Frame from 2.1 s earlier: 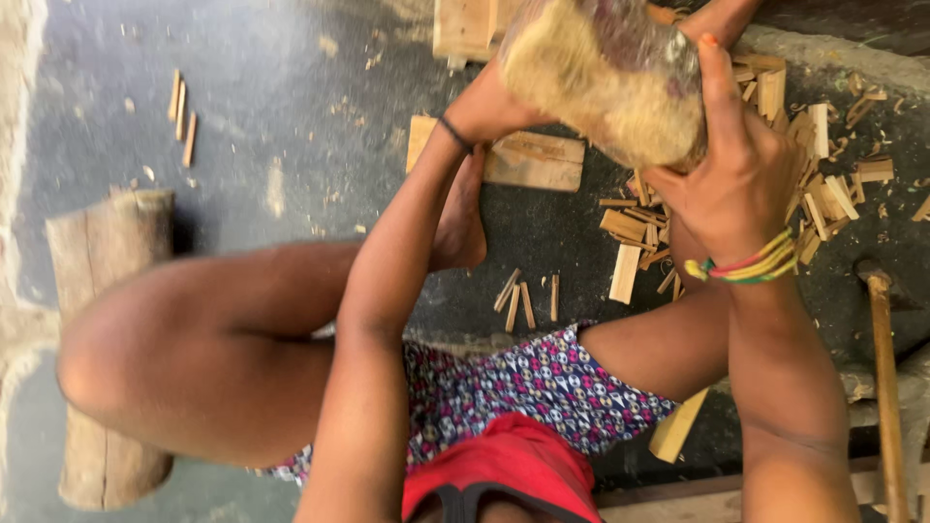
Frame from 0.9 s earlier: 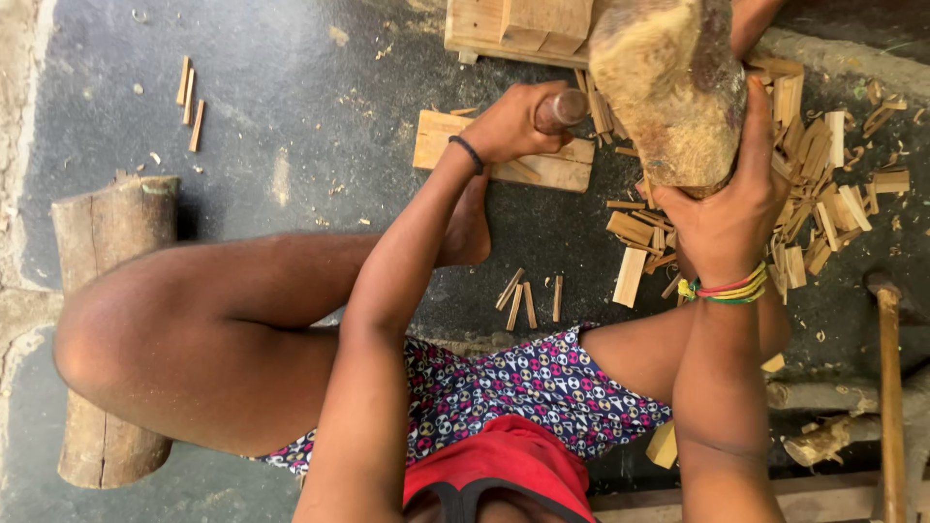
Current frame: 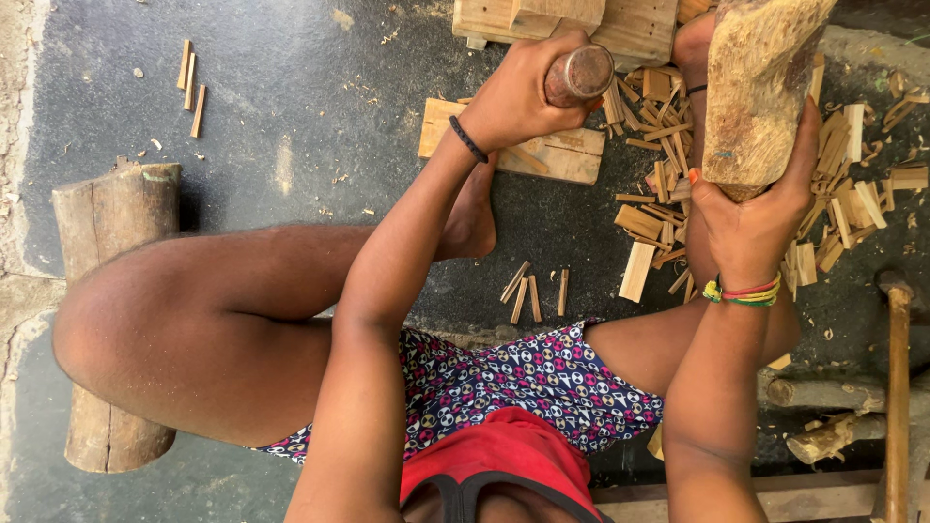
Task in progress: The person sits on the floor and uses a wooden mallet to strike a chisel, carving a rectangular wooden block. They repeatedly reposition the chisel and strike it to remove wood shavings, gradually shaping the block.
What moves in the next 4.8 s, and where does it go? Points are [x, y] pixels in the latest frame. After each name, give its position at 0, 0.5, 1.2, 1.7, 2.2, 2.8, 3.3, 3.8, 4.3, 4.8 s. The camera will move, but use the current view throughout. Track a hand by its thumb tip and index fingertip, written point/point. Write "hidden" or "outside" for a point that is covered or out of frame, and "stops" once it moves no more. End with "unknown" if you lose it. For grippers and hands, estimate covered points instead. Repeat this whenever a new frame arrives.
wooden mallet: [756, 94] [758, 94] [858, 99] [684, 71] [719, 67] [635, 83] [653, 87] [637, 128] [641, 139] [641, 139]
wooden-handled chisel: [578, 76] [576, 18] [556, 38] [544, 63] [553, 69] [529, 89] [542, 92] [507, 58] [477, 38] [482, 43]
thin wooden stick: hidden hidden hidden hidden hidden hidden hidden hidden [527, 114] [559, 142]
left hand: [595, 105]/[588, 72] [596, 50]/[575, 30] [579, 82]/[576, 49] [571, 101]/[582, 51] [570, 111]/[571, 71] [546, 112]/[551, 79] [556, 123]/[550, 94] [552, 84]/[538, 74] [541, 48]/[519, 36] [540, 55]/[515, 56]
right hand: [696, 173]/[798, 105] [688, 165]/[796, 96] [756, 162]/[876, 112] [686, 144]/[805, 20] [702, 143]/[840, 27] [632, 162]/[722, 61] [641, 157]/[720, 84] [622, 179]/[677, 142] [530, 133]/[549, 96] [541, 169]/[538, 159]

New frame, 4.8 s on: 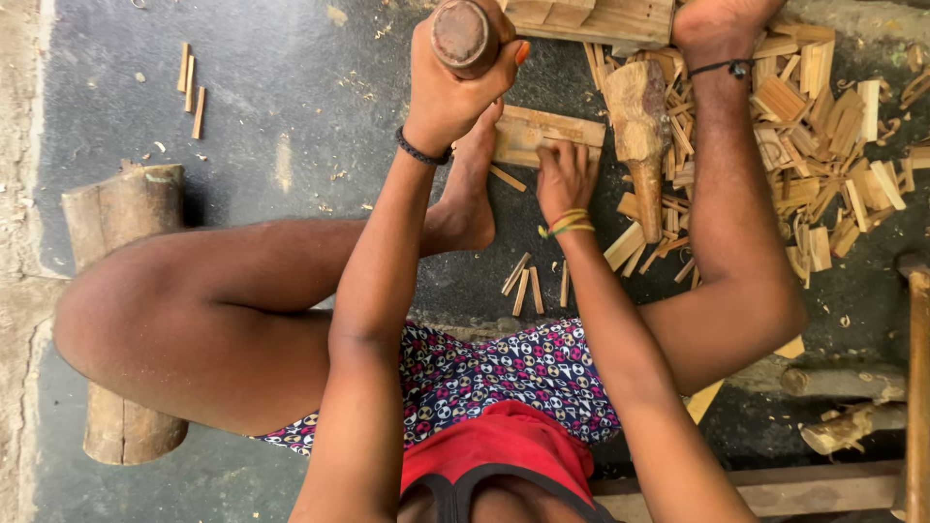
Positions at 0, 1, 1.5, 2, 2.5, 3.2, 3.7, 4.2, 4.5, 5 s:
wooden-handled chisel: [465, 38] [463, 41] [438, 38] [431, 38] [432, 42] [455, 48] [477, 55] [513, 48] [520, 51] [552, 30]
thin wooden stick: [507, 177] [507, 177] [507, 177] [527, 197] [526, 163] [525, 117] [531, 114] [518, 123] [518, 123] hidden
thin wooden stick: [559, 144] [509, 259] stops
thin wooden stick: [561, 135] [531, 260] [537, 274] stops
left hand: [523, 47]/[499, 50] [512, 53]/[487, 47] [492, 36]/[471, 36] [488, 31]/[466, 36] [486, 41]/[465, 35] [503, 44]/[480, 32] [523, 47]/[500, 33] [557, 66]/[539, 51] [558, 70]/[538, 50] [585, 45]/[563, 10]
right hand: [544, 164]/[540, 153] [530, 252]/[542, 246] [534, 205]/[538, 185] [528, 203]/[545, 196] [523, 165]/[535, 138] [498, 128]/[497, 116] [509, 128]/[512, 111] [680, 126]/[685, 126] [659, 140]/[671, 140] [614, 180]/[676, 146]

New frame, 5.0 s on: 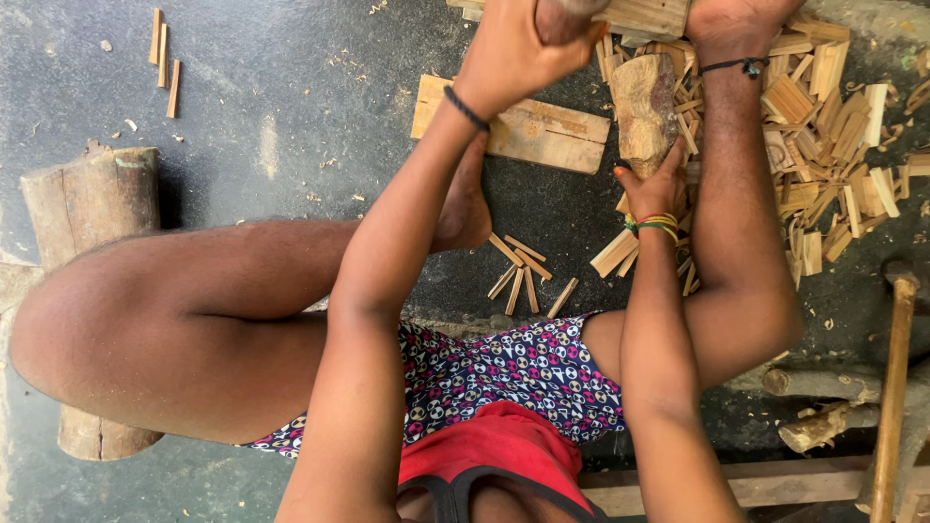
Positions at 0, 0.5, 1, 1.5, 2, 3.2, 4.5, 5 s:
wooden mallet: [645, 116] [691, 85] [913, 170] [698, 146] [633, 165] [697, 102] [633, 60] [643, 56]
wooden-handled chisel: [564, 15] [589, 80] [564, 15] [576, 76] hidden [539, 62] [507, 79] [437, 49]
left hand: [599, 34]/outside [598, 115]/[600, 68] [591, 56]/outside [588, 115]/[604, 54] [582, 96]/[576, 57] [568, 94]/[562, 51] [540, 103]/[528, 85] [505, 65]/[480, 53]
right hand: [618, 170]/[685, 137] [657, 142]/[697, 115] [842, 145]/outside [741, 147]/[874, 66] [673, 141]/[803, 50] [679, 139]/[770, 67] [638, 122]/[687, 47] [620, 111]/[687, 72]

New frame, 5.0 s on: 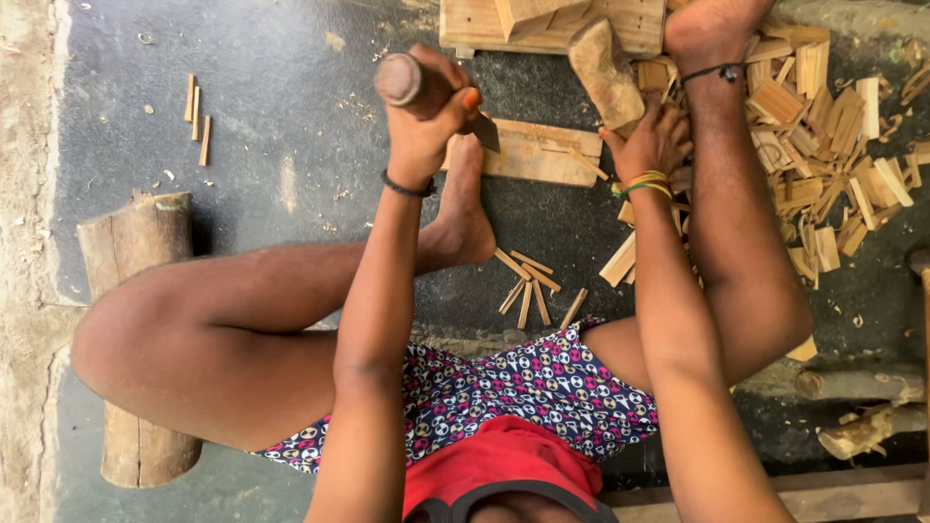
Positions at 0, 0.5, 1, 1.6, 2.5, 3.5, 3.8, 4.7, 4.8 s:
wooden mallet: [607, 80] [578, 94] stops
wooden-handled chisel: [414, 87] [396, 85] [343, 89] [350, 87] [394, 97] [408, 89] [443, 118] [483, 119] [482, 117]
thin wooden stick: [590, 166] [545, 140] [506, 118] [535, 186] [533, 270] stops
left hand: [474, 95]/[451, 87] [453, 94]/[433, 85] [404, 81]/[381, 75] [409, 78]/[385, 72] [456, 95]/[428, 82] [471, 93]/[441, 79] [495, 120]/[476, 111] [539, 124]/[522, 108] [537, 122]/[520, 107]
right hand: [602, 133]/[658, 92] [571, 157]/[585, 131] [508, 131]/[510, 123] [533, 188]/[535, 184] [616, 181]/[618, 174] [570, 208]/[570, 203] [507, 164]/[508, 115] [539, 134]/[550, 108] [584, 109]/[616, 80]

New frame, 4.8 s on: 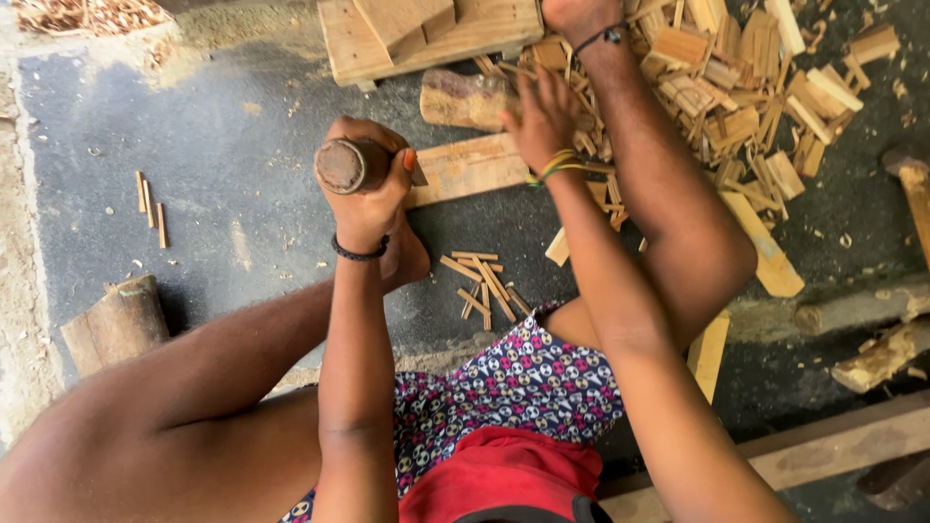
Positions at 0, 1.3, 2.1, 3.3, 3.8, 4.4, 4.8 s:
wooden mallet: [472, 100] [472, 100] [472, 100] [472, 100] [472, 100] [493, 109] [487, 112]
wooden-handled chisel: [352, 166] [386, 159] [296, 184] [373, 175] [371, 152] [404, 145] [404, 139]
small flat wood piece: hidden [516, 64] [451, 155] hidden hidden hidden hidden
left hand: [410, 153]/[386, 145] [428, 149]/[409, 141] [369, 163]/[337, 160] [424, 163]/[398, 161] [411, 142]/[384, 136] [438, 140]/[410, 129] [438, 135]/[411, 127]
right hand: [502, 109]/[523, 73] [524, 77]/[528, 72] [443, 154]/[449, 154] [443, 173]/[448, 168] [457, 173]/[458, 170] [530, 136]/[555, 98] [535, 144]/[555, 117]

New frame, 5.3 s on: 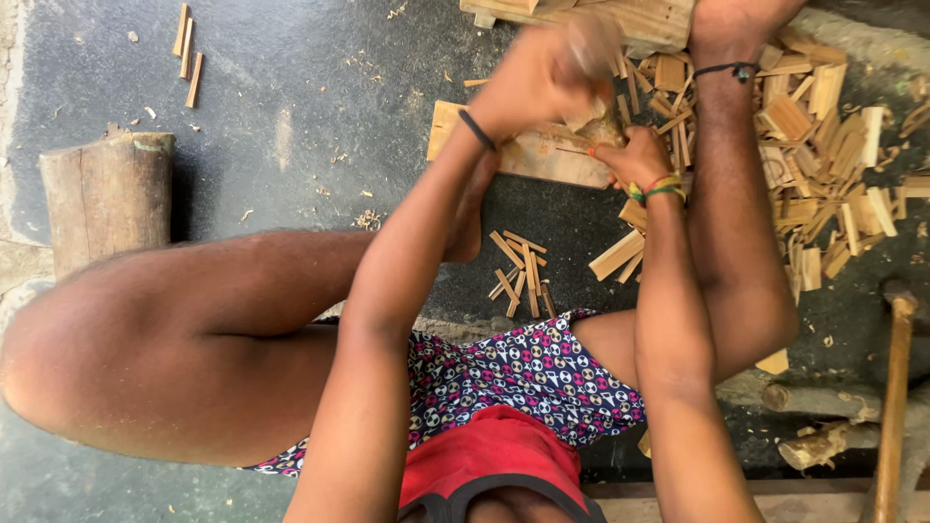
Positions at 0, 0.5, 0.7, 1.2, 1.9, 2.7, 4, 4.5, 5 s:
wooden mallet: [593, 109] [768, 82] [875, 146] outside [685, 109] [867, 118] [844, 133] [909, 180] [728, 103]
wooden-handled chisel: [584, 52] [583, 50] [595, 68] [585, 60] [588, 109] [592, 80] [617, 81] [605, 77] [606, 79]
left hand: [595, 96]/[603, 63] [609, 79]/[597, 39] [619, 98]/[600, 63] [616, 93]/[603, 60] [601, 131]/[601, 89] [616, 106]/[599, 75] [620, 113]/[623, 61] [617, 110]/[611, 68] [616, 110]/[624, 58]
right hand: [598, 152]/[610, 154] [700, 169]/[731, 138] [738, 194]/[779, 178] [800, 237]/[856, 211] [706, 199]/[765, 164] [747, 203]/[805, 181] [733, 211]/[776, 199] [792, 213]/[870, 188] [712, 199]/[784, 173]

